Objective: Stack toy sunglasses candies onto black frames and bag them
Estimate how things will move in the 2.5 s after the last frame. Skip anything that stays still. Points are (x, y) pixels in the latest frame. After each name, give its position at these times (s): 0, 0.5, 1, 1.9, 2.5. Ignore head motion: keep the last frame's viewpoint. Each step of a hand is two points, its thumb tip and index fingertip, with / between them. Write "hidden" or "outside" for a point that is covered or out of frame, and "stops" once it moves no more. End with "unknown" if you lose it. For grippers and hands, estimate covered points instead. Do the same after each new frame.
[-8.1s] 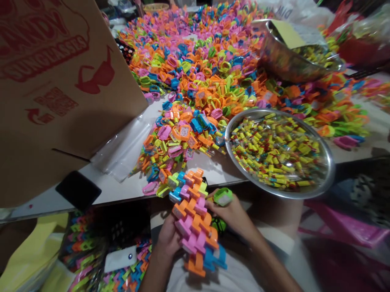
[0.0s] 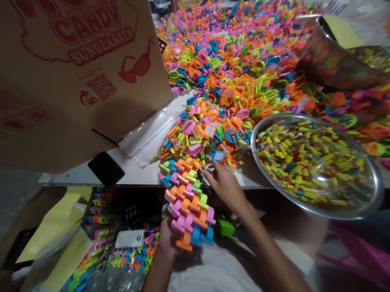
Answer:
black frame stacked with colorful toy candies: (186, 203) (189, 196) (185, 195) (184, 198) (192, 195)
green toy candy: hidden (220, 175) (229, 213) (212, 225) (221, 218)
left hand: (182, 208)/(188, 200) (179, 206)/(187, 202) (178, 206)/(188, 198) (179, 206)/(187, 200) (186, 199)/(191, 199)
right hand: (206, 172)/(209, 175) (213, 191)/(215, 193) (211, 217)/(212, 213) (233, 172)/(235, 167) (229, 171)/(234, 172)

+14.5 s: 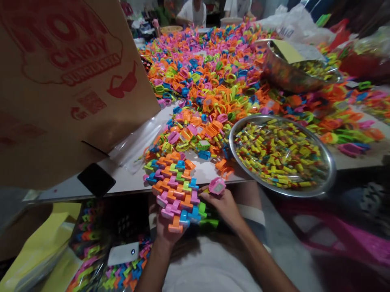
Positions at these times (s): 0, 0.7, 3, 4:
black frame stacked with colorful toy candies: (175, 192) (178, 193) (174, 192) (178, 185)
green toy candy: (202, 211) (206, 212) (197, 210) (190, 201)
pink toy candy: (217, 187) (202, 195) (197, 195) (193, 186)
orange toy candy: hidden hidden (218, 201) (201, 201)
left hand: (166, 202)/(178, 190) (171, 203)/(176, 201) (166, 205)/(176, 193) (164, 203)/(180, 198)
right hand: (201, 195)/(200, 193) (201, 200)/(198, 203) (206, 208)/(206, 208) (205, 203)/(201, 202)

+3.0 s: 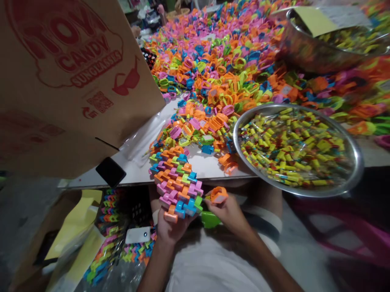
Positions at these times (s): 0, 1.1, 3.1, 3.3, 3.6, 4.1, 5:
black frame stacked with colorful toy candies: (175, 184) (179, 178) (184, 202) stops
green toy candy: (198, 203) (192, 193) hidden hidden hidden hidden hidden
pink toy candy: (199, 188) (195, 180) hidden hidden hidden hidden hidden
orange toy candy: (218, 195) (202, 194) hidden hidden hidden hidden hidden
clear plastic bag: hidden hidden (132, 126) (125, 121) (109, 114) (140, 141) (88, 238)
left hand: (168, 196)/(179, 185) (166, 194)/(182, 190) (120, 114)/(126, 119) (109, 103)/(117, 110) (86, 81)/(94, 92) (123, 140)/(123, 141) (32, 237)/(32, 258)

